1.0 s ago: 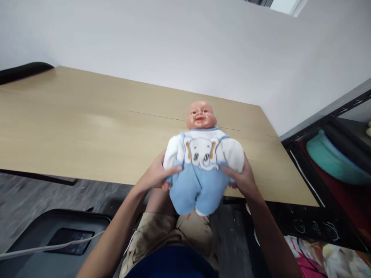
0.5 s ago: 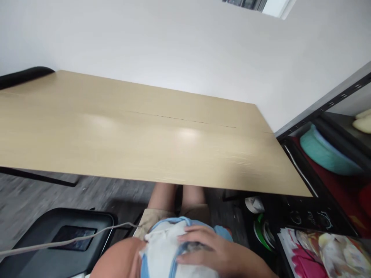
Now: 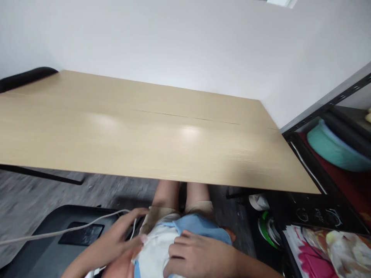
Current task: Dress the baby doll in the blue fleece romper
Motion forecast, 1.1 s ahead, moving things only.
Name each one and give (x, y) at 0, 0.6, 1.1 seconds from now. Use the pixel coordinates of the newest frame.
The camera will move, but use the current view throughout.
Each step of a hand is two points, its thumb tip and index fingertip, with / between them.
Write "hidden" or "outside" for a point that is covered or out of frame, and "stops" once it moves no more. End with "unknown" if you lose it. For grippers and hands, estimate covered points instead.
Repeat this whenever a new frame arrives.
baby doll in white clothes: (165, 251) (173, 247) (168, 250)
blue fleece elephant romper: (197, 232) (198, 234) (199, 245)
left hand: (144, 241)/(152, 217) (158, 268)/(168, 243) outside/(176, 247)
right hand: (168, 275)/(167, 272) (205, 272)/(220, 276) (195, 223)/(186, 221)

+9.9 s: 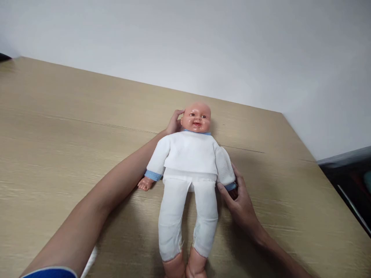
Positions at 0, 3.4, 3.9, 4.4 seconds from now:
baby doll in white clothes: (190, 174) (195, 164) stops
blue fleece elephant romper: hidden (209, 276) outside hidden
left hand: (186, 108)/(200, 117) outside/(192, 275) outside unknown

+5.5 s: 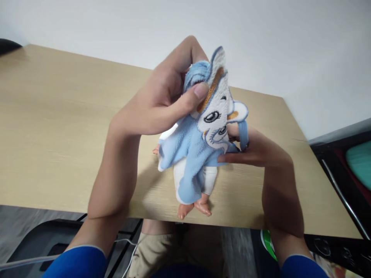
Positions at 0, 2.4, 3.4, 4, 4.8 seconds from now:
blue fleece elephant romper: (200, 135) (209, 169) (196, 190) (197, 168) (194, 185)
left hand: (225, 94)/(199, 92) (193, 211)/(197, 177) (187, 196)/(186, 178) (186, 164)/(183, 161) (185, 186)/(177, 184)
right hand: (217, 161)/(215, 144) (212, 179)/(199, 159) (195, 189)/(194, 175) (198, 165)/(200, 157) (196, 181)/(199, 177)

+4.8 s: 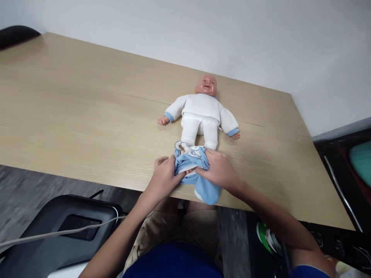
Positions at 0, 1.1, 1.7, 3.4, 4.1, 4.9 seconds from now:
blue fleece elephant romper: (195, 168) (196, 150) (201, 155) (206, 154) (206, 153) (206, 151)
left hand: (186, 169)/(179, 167) (182, 144)/(183, 145) (199, 145)/(196, 130) (201, 162)/(200, 156) (205, 157)/(203, 154) (206, 164)/(206, 156)
right hand: (197, 165)/(200, 162) (197, 154)/(200, 146) (211, 161)/(208, 151) (221, 164)/(214, 157) (229, 168)/(214, 162) (226, 161)/(214, 155)

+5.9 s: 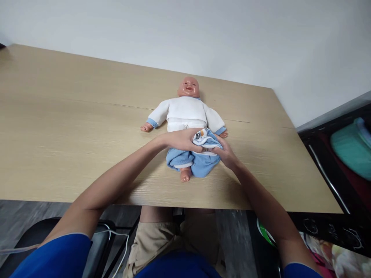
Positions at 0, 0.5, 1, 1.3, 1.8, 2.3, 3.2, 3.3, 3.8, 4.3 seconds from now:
blue fleece elephant romper: (195, 154) (194, 168) (193, 170) (193, 169) (192, 165) (191, 158) (187, 147) (186, 148) (185, 151) (187, 144)
left hand: (204, 152)/(207, 143) (194, 165)/(200, 150) (194, 174)/(198, 150) (190, 171)/(200, 151) (187, 168)/(198, 150) (193, 163)/(189, 158) (175, 139)/(170, 134) (175, 138)/(170, 135) (172, 132)/(167, 133) (180, 123)/(173, 122)
right hand: (207, 148)/(202, 138) (200, 172)/(200, 168) (200, 175)/(201, 169) (201, 174)/(201, 167) (197, 175)/(204, 166) (204, 166)/(207, 160) (204, 139)/(205, 139) (203, 140)/(204, 141) (203, 142)/(204, 143) (203, 128)/(208, 131)

